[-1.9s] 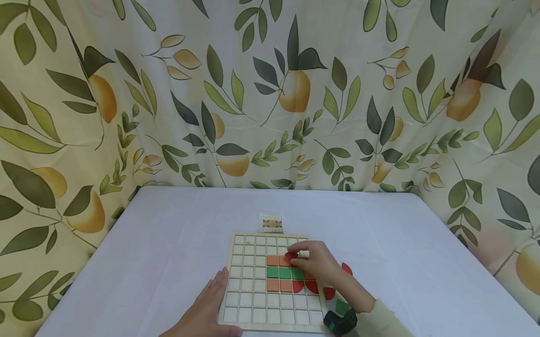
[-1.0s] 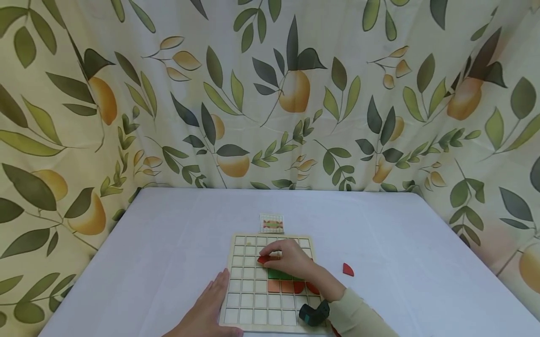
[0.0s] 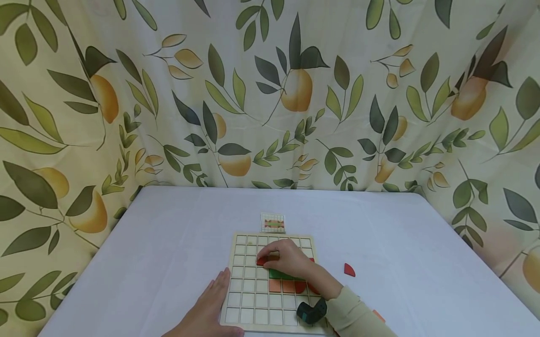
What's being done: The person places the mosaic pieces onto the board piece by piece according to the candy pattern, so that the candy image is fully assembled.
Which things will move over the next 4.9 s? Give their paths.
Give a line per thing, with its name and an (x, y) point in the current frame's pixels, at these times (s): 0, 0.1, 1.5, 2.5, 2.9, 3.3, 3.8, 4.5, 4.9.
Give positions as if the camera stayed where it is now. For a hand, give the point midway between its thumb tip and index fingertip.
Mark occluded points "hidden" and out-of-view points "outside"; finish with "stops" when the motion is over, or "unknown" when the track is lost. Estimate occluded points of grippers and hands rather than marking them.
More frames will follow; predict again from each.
right hand: (269, 262) (269, 262) (279, 263) (306, 274) (318, 277) (333, 282) (342, 297) (351, 309) (353, 305)

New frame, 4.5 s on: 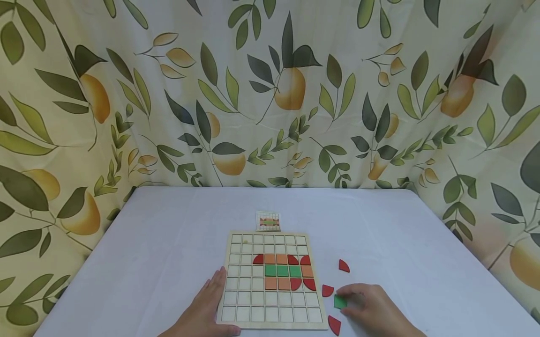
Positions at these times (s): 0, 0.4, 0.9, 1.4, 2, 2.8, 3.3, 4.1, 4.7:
green square mosaic piece: (340, 301) (342, 300) (326, 288) (307, 281) (292, 276) (272, 269) (263, 268) (258, 270) (258, 270)
right hand: (346, 304) (347, 300) (332, 286) (314, 281) (299, 276) (279, 269) (271, 268) (265, 272) (265, 272)

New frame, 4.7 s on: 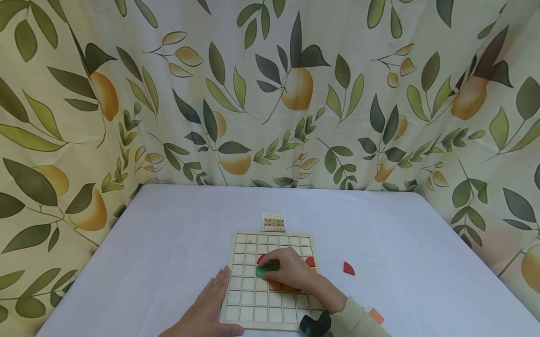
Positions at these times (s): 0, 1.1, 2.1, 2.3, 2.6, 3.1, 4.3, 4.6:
red quarter-circle mosaic piece: (348, 269) hidden (348, 265) (348, 265) (346, 265) (344, 266) (328, 263) (309, 264)
right hand: (269, 272) (316, 267) (353, 265) (353, 265) (351, 265) (349, 266) (336, 262) (316, 262)

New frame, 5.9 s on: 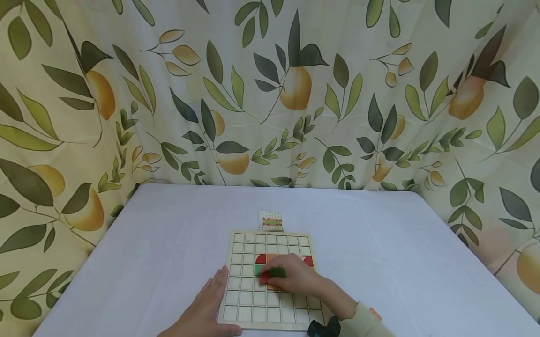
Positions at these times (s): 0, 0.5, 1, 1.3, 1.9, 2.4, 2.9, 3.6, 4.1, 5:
right hand: (272, 278) (268, 282) (266, 282) (265, 284) (265, 284) (266, 284) (268, 284) (287, 282) (317, 282) (333, 291)

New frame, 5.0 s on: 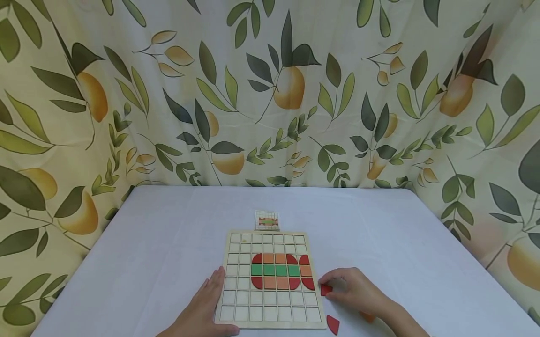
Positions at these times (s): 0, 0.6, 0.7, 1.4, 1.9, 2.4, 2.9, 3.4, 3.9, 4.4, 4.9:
red quarter-circle mosaic piece: (326, 289) (328, 277) (327, 276) (326, 274) (328, 272) (328, 269) (320, 265) (300, 258) (282, 256) (262, 257) (251, 258)
right hand: (329, 288) (334, 278) (333, 276) (332, 275) (334, 270) (334, 269) (325, 264) (303, 258) (287, 257) (268, 258) (255, 258)

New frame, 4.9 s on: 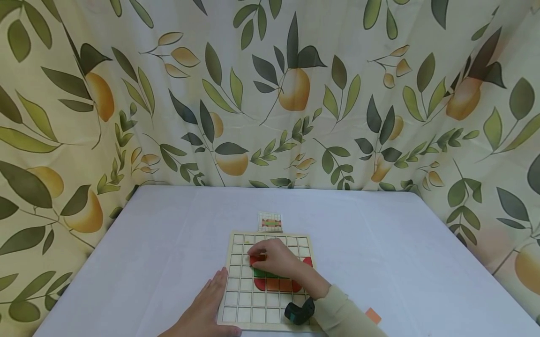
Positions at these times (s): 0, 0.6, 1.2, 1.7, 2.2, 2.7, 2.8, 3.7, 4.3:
right hand: (258, 260) (255, 258) (252, 258) (251, 259) (251, 260) (269, 256) (272, 258) (309, 269) (331, 278)

